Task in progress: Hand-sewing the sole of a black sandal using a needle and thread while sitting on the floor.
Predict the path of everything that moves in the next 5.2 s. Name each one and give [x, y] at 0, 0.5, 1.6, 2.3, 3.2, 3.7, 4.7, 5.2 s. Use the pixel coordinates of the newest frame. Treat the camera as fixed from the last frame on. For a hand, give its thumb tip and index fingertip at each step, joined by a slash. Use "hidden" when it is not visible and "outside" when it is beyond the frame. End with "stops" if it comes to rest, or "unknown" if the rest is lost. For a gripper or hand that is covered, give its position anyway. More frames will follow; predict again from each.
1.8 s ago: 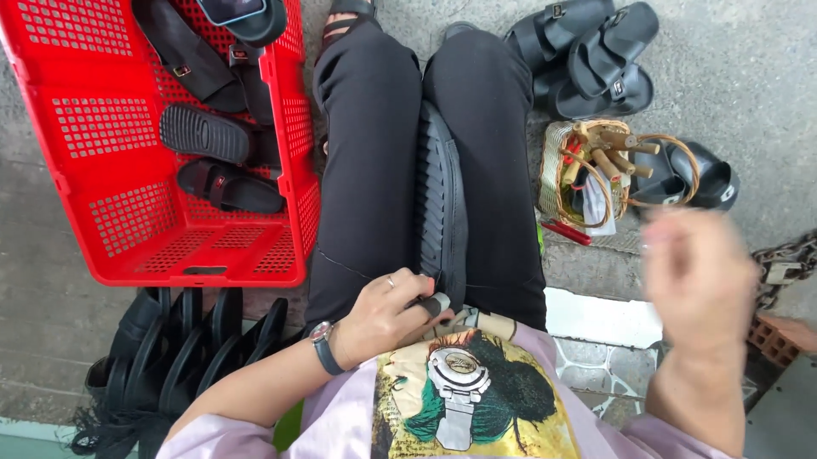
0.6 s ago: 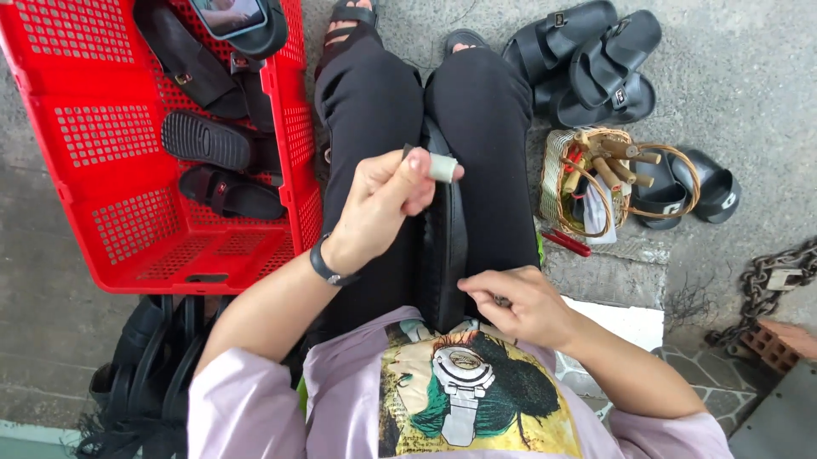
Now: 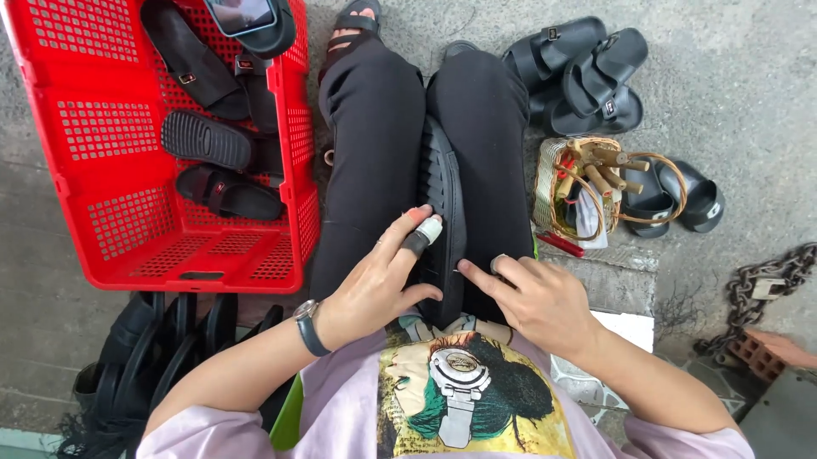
wooden-handled sewing awl: [475, 270] [460, 273] [508, 298] hidden [501, 298] [485, 269] [467, 266] [481, 279]
thin black thread: hidden hidden [492, 276] [497, 265] hidden hidden [339, 265] [351, 264]
left hand: [442, 292]/[435, 217] [440, 291]/[413, 275] [449, 308]/[434, 313] [441, 311]/[418, 316] [397, 157]/[403, 172] [444, 281]/[427, 226] [432, 271]/[430, 244] [452, 304]/[440, 305]
right hand: [499, 285]/[464, 262] [476, 285]/[460, 268] [530, 315]/[512, 298] [684, 209]/[674, 229] [482, 294]/[469, 292] [499, 283]/[463, 258] [470, 280]/[459, 257] [499, 286]/[481, 268]

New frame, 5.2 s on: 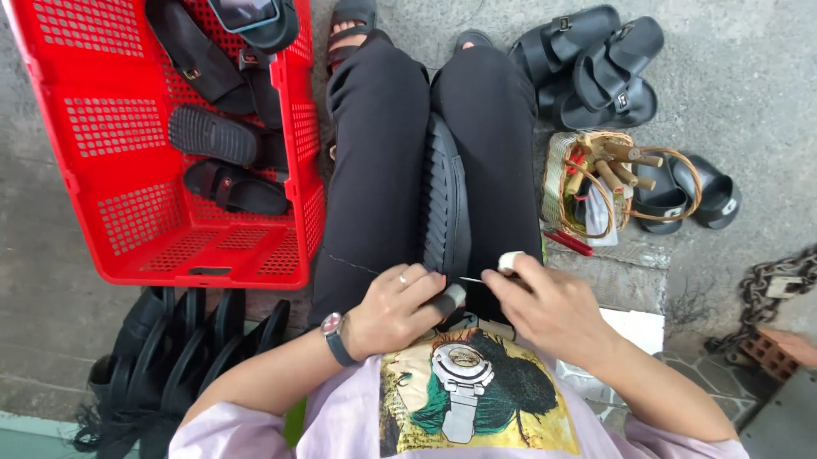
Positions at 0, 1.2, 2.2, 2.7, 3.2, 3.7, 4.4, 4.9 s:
wooden-handled sewing awl: [485, 282] [490, 296] [462, 260] [478, 269] [497, 297] [548, 247] [499, 280] [500, 298]
thin black thread: [355, 265] [349, 273] [338, 216] [493, 239] [353, 262] [497, 275] [347, 274] hidden
left hand: [455, 307]/[444, 307] [441, 293]/[426, 309] [455, 281]/[420, 246] [429, 281]/[439, 264] [467, 288]/[446, 296] [454, 299]/[437, 301] [440, 302]/[410, 306] [404, 162]/[431, 194]
right hand: [504, 289]/[485, 270] [495, 301]/[483, 254] [475, 271]/[458, 250] [476, 280]/[479, 255] [525, 297]/[490, 282] [575, 262]/[576, 257] [494, 292]/[483, 243] [491, 282]/[473, 277]

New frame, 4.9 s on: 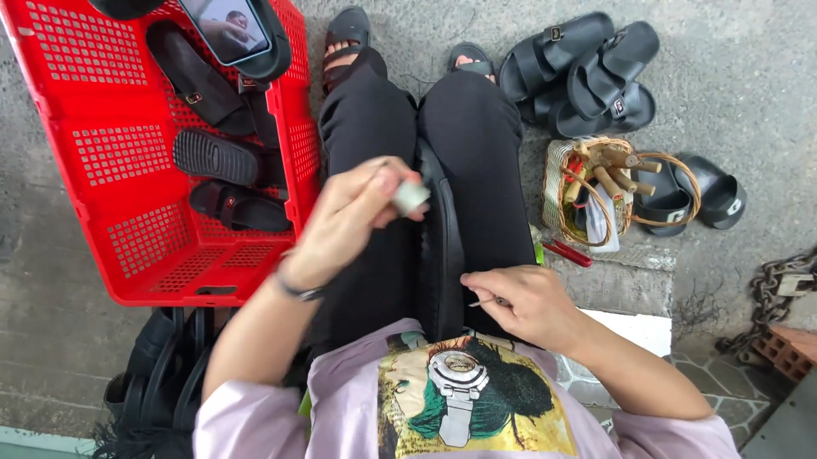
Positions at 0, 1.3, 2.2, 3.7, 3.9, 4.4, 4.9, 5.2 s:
wooden-handled sewing awl: [493, 301] [467, 265] [498, 275] [499, 316] [499, 303] [542, 249] [485, 244] [483, 250]
thin black thread: hidden [333, 270] [349, 270] [505, 263] [499, 259] [486, 252] [426, 240] [389, 233]
left hand: [389, 171]/[417, 200] [438, 276]/[433, 252] [460, 301]/[430, 303] [411, 268]/[437, 278] [422, 170]/[421, 218] unknown
right hand: [483, 285]/[466, 281] [481, 278]/[464, 256] [517, 282]/[506, 276] [488, 303]/[473, 296] [478, 290]/[458, 279] [526, 248]/[519, 229] [498, 252]/[459, 232] [499, 259]/[460, 239]

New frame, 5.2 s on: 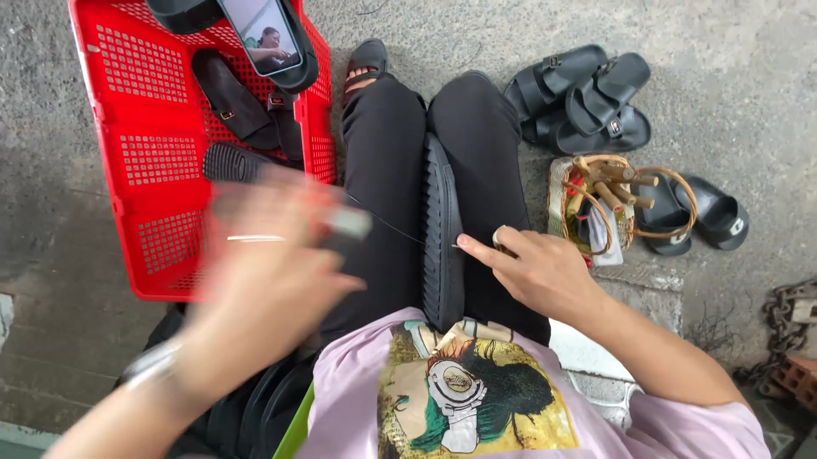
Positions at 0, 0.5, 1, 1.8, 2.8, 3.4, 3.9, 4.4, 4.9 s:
black sandal with ridged sole: [442, 232] [434, 226] [426, 219] [426, 219] [443, 220] [417, 228] [435, 236] [436, 236] [428, 232]
wooden-handled sewing awl: [485, 247] [480, 263] [464, 251] [450, 256] hidden [592, 278] [484, 297] [474, 277] [473, 260]
thin black thread: [396, 229] hidden hidden hidden [483, 256] [470, 255] [438, 238] [407, 220] [461, 267]
left hand: [346, 290]/[318, 275] [443, 279]/[426, 230] [419, 299]/[415, 279] [408, 283]/[423, 264] [458, 289]/[437, 301] [419, 285]/[391, 300] [429, 283]/[411, 295] [384, 163]/[391, 192] [437, 276]/[419, 212]
right hand: [501, 257]/[463, 236] [509, 280]/[459, 251] [471, 261]/[467, 245] [458, 267]/[446, 247] [530, 293]/[522, 272] [597, 249]/[593, 241] [481, 294]/[471, 287] [478, 280]/[463, 247] [486, 269]/[452, 244]

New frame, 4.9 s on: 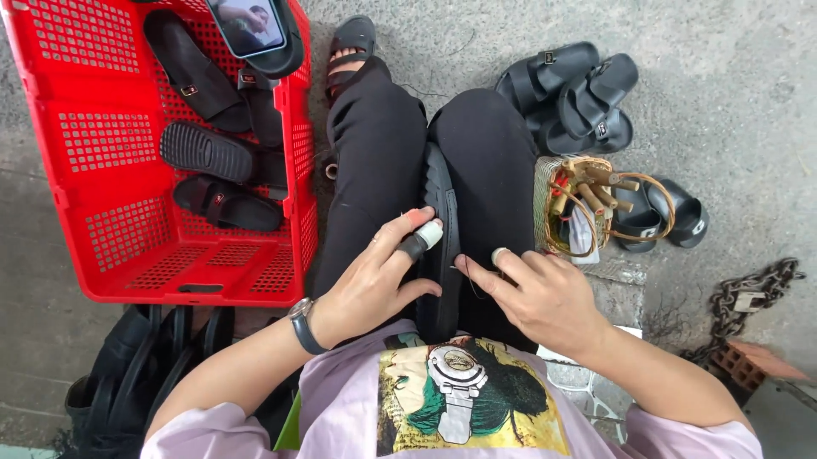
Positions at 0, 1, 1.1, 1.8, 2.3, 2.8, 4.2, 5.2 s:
wooden-handled sewing awl: [483, 272] [495, 279] [494, 279] [487, 280] [521, 288] [504, 308] [476, 267] [484, 279]
thin black thread: [470, 278] [492, 268] [493, 267] [362, 266] [481, 282] hidden [349, 269] [360, 262]
left hand: [447, 288]/[435, 223] [437, 278]/[434, 255] [458, 292]/[442, 254] [461, 303]/[439, 311] [438, 288]/[408, 290] [411, 150]/[432, 172] [447, 294]/[436, 253] [455, 300]/[434, 310]
right hand: [496, 281]/[462, 254] [504, 288]/[482, 267] [564, 281]/[533, 255] [504, 282]/[492, 271] [504, 311]/[500, 263] [493, 283]/[471, 282] [481, 280]/[474, 258] [507, 285]/[490, 267]

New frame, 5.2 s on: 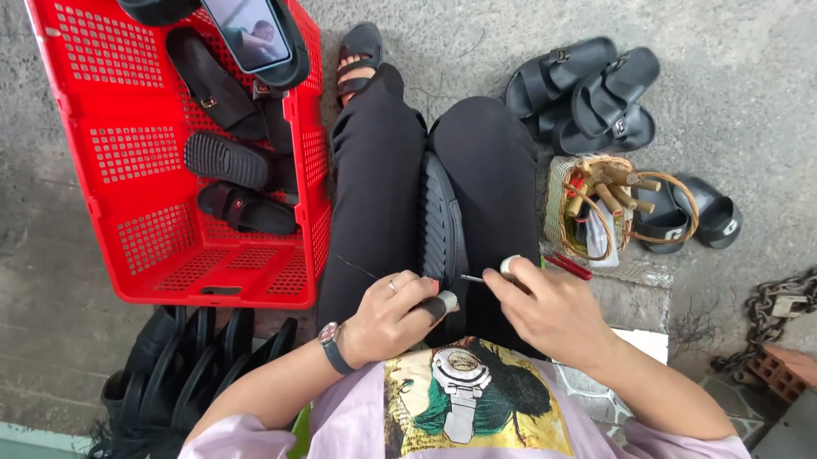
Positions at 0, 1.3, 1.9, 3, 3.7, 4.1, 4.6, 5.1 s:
black sandal with ridged sole: [442, 242] [438, 252] [434, 254] [438, 249] [442, 257] [431, 247] [435, 255] [426, 274]
wooden-handled sewing awl: [483, 280] [492, 266] [478, 274] hidden [483, 270] [480, 291] [629, 269] [531, 307]
thin black thread: [357, 266] hidden hidden hidden [341, 276] [357, 257] [354, 273] hidden
left hand: [449, 303]/[430, 313] [426, 252]/[396, 254] [450, 284]/[412, 268] [431, 299]/[421, 287] [440, 284]/[431, 261] [442, 290]/[434, 299] [446, 299]/[432, 305] [431, 295]/[447, 305]
right hand: [505, 287]/[487, 268] [502, 276]/[464, 253] [504, 289]/[464, 263] [474, 269]/[470, 246] [495, 282]/[473, 259] [495, 298]/[477, 280] [657, 260]/[650, 239] [508, 308]/[494, 301]

